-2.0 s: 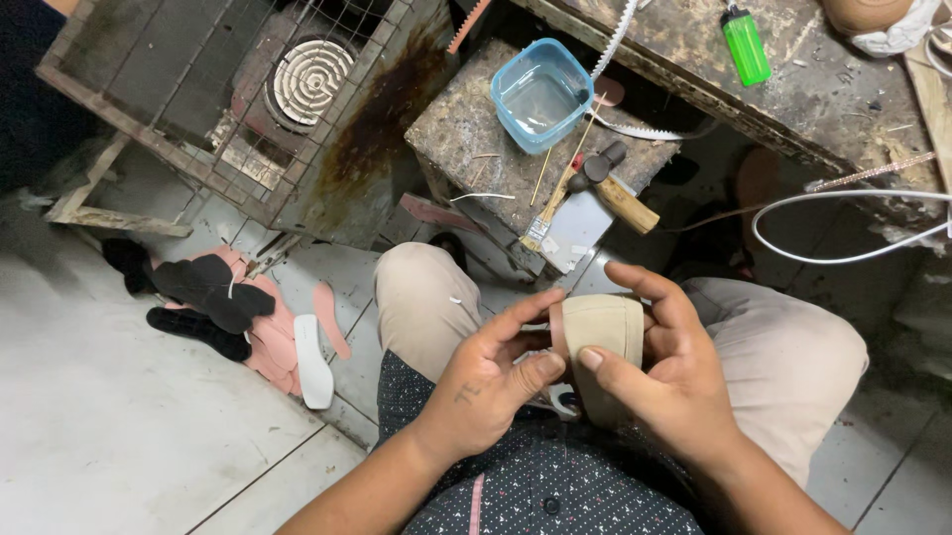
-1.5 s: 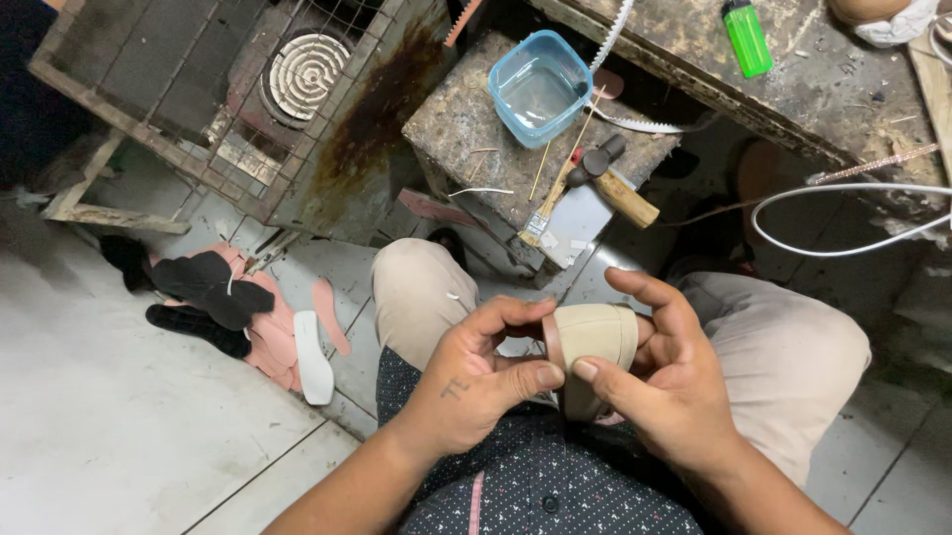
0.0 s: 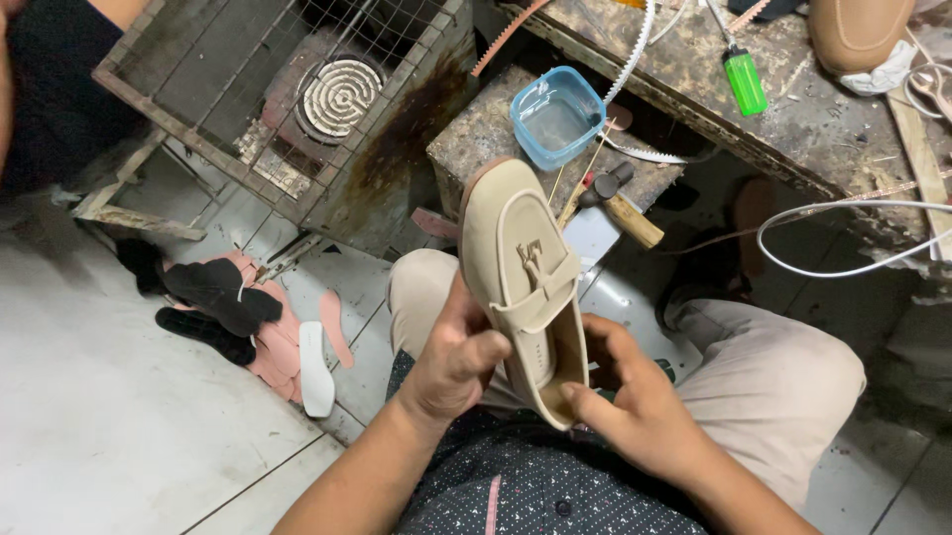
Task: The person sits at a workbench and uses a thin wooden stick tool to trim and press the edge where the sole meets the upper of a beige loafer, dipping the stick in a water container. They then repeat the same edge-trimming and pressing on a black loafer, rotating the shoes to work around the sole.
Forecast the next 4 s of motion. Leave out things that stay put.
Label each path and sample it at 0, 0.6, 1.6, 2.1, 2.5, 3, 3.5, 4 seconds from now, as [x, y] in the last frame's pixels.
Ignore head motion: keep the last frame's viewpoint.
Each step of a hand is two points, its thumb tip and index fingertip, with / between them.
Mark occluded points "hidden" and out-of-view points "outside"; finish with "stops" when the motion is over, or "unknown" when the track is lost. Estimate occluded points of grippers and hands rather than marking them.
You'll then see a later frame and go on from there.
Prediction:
beige loafer: [524, 290] [491, 313] [591, 331] [602, 362] [602, 359] [593, 356] [605, 310] [589, 288]
left hand: [490, 341]/[511, 243] [403, 300]/[503, 243] [499, 409]/[541, 318] [545, 377]/[561, 292] [558, 373]/[575, 310] [553, 392]/[560, 327] [522, 302]/[596, 306] [530, 296]/[567, 269]
right hand: [565, 393]/[565, 322] [579, 416]/[545, 374] [626, 391]/[614, 365] [611, 390]/[593, 364] [600, 380]/[586, 346] [590, 383]/[568, 359] [570, 444]/[550, 415] [541, 437]/[543, 404]

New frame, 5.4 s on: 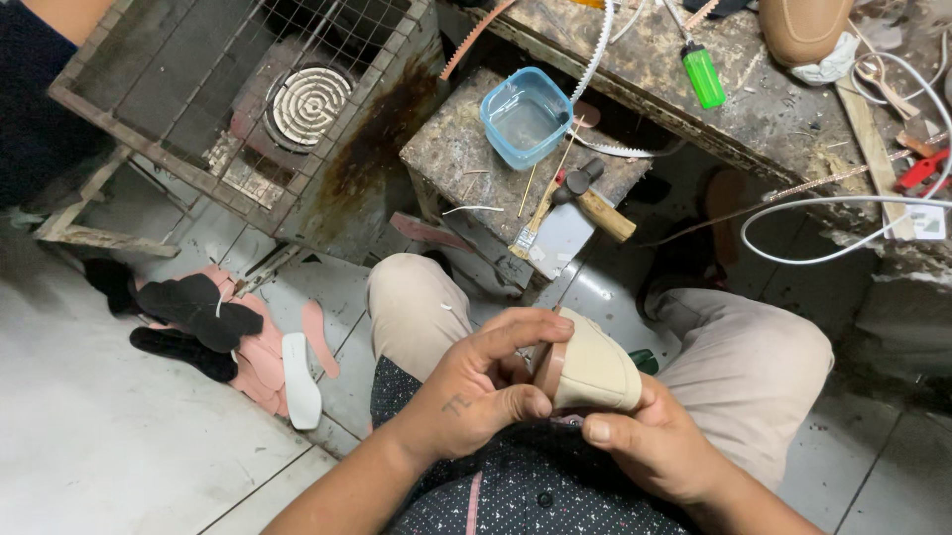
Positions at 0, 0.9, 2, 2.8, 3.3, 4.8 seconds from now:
beige loafer: [589, 367] [575, 344] [489, 330] [934, 386] outside outside
left hand: [544, 407]/[564, 338] [522, 346]/[537, 295] [375, 258]/[436, 239] [437, 254]/[432, 241] [479, 254]/[475, 242] [446, 253]/[448, 245]
right hand: [594, 427]/[563, 386] [582, 366]/[553, 350] [576, 407]/[595, 321] outside outside outside

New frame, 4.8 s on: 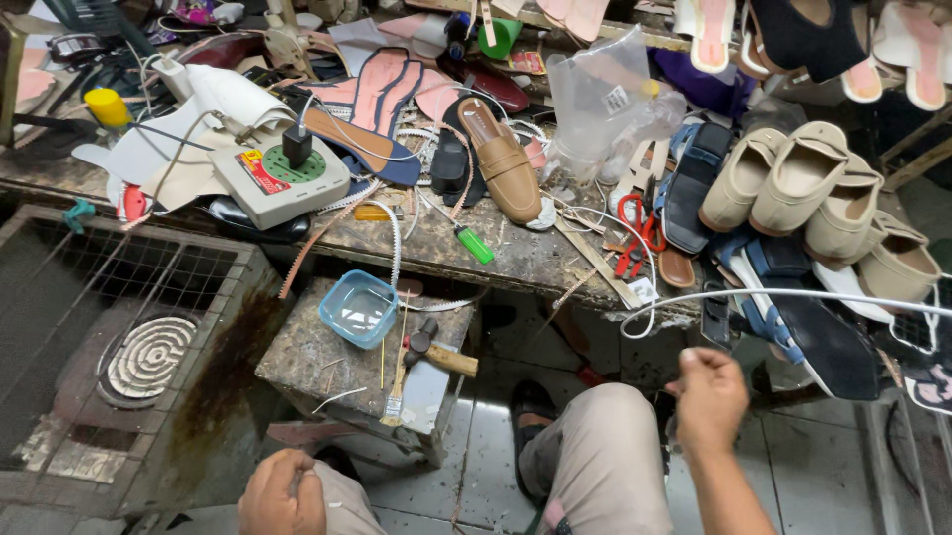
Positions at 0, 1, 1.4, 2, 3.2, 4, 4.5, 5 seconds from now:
black loafer with white trim: hidden hidden hidden [623, 499] outside outside outside outside
left hand: [309, 466]/[310, 457] [320, 409]/[314, 397] [318, 409]/[312, 404] [412, 511]/[381, 447] outside outside outside outside
right hand: [688, 349]/[693, 350] [600, 35]/[605, 20] [620, 147]/[623, 132] [633, 517]/[623, 499] outside outside/[415, 528] outside/[419, 530] outside/[426, 518]

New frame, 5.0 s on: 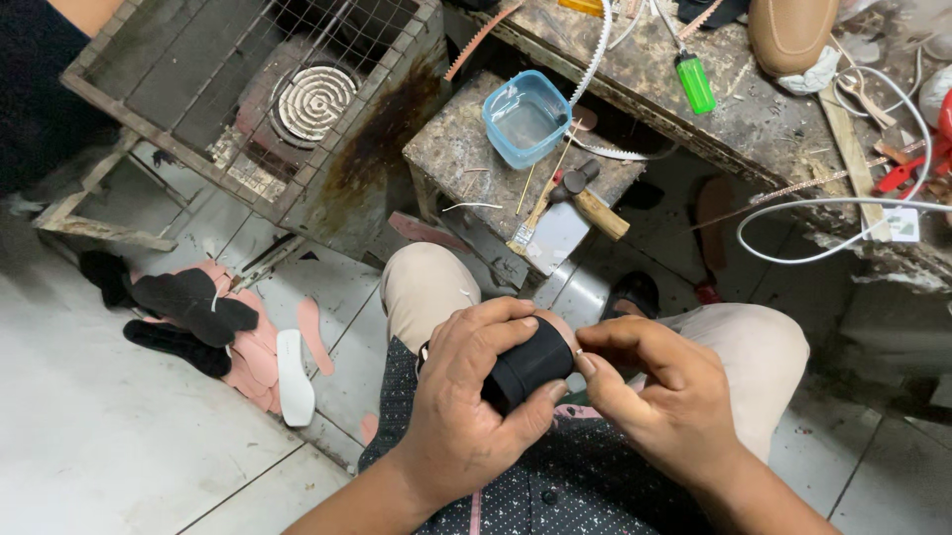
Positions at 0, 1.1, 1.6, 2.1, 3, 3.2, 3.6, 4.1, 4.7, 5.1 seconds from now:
black loafer with white trim: [518, 364] [586, 366] [638, 391] [661, 391] [427, 304] [433, 314] [426, 310] [421, 299] [420, 299] [412, 303]
left hand: [557, 390]/[527, 325] [561, 367]/[559, 307] [577, 370]/[597, 357] [608, 365]/[629, 351] [504, 316]/[483, 284] [487, 312]/[488, 299] [497, 296]/[492, 298] [494, 271]/[501, 276] [497, 278]/[501, 278] [486, 278]/[492, 283]
right hand: [586, 365]/[588, 339] [606, 382]/[586, 302] [607, 411]/[617, 385] [631, 408]/[641, 383] [506, 377]/[508, 299] [518, 329]/[498, 322] [525, 325]/[507, 320] [525, 294]/[520, 277] [518, 295]/[520, 280] [535, 246]/[536, 235]

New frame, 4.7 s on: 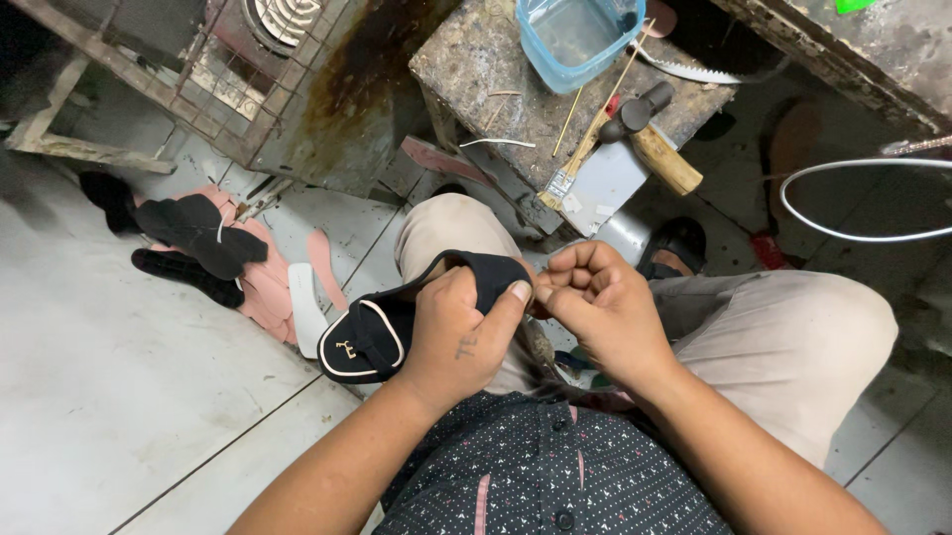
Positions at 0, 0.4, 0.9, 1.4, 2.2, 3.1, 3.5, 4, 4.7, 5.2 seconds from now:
black loafer with white trim: [414, 312] [401, 319] [389, 323] [387, 331] [393, 301] [399, 318] [395, 286] [374, 266] [370, 261] [381, 269]
long thin wooden stick: [625, 71] [625, 71] [612, 83] [629, 205] [577, 195] [607, 279] [687, 83] outside outside [651, 55]
left hand: [521, 286]/[527, 282] [505, 289]/[514, 292] [499, 295]/[506, 293] [503, 306]/[503, 299] [507, 280]/[512, 274] [501, 287]/[507, 291] [493, 262]/[500, 277] [477, 246]/[481, 263] [473, 243]/[477, 256] [490, 245]/[467, 260]
right hand: [548, 291]/[552, 268] [577, 225]/[579, 209] [577, 156]/[589, 152] [575, 250]/[576, 248] [545, 286]/[529, 274] [552, 299]/[546, 284] [590, 154]/[589, 144] outside outside [593, 145]/[589, 136]

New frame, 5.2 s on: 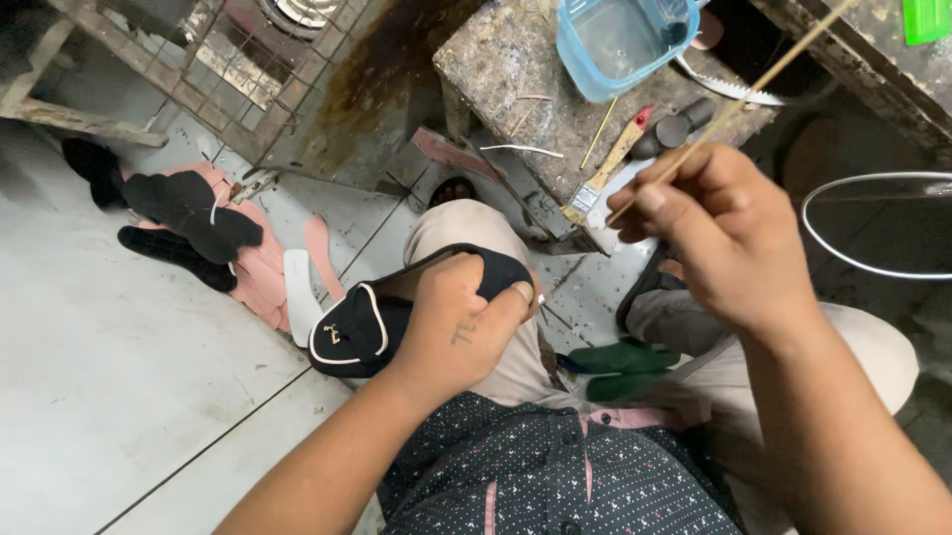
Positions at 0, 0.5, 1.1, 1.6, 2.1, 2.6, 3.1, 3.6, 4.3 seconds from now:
black loafer with white trim: [411, 306] [420, 283] [417, 285] [414, 287] [417, 290] [418, 290] [410, 280] [408, 280] [411, 288]
long thin wooden stick: [736, 104] [688, 179] [657, 193] [654, 200] [649, 309] [795, 119] outside outside [693, 184]
left hand: [530, 287]/[503, 300] [539, 280]/[525, 293] [540, 285]/[527, 297] [541, 285]/[530, 285] [545, 276]/[518, 287] [542, 279]/[527, 284] [536, 271]/[528, 275] [534, 270]/[523, 273] [535, 280]/[522, 285]
right hand: [657, 193]/[651, 182] [604, 254]/[586, 254] [584, 271]/[572, 275] [569, 278]/[563, 270] [568, 307]/[569, 290] [683, 154]/[682, 151] outside outside [603, 253]/[589, 255]

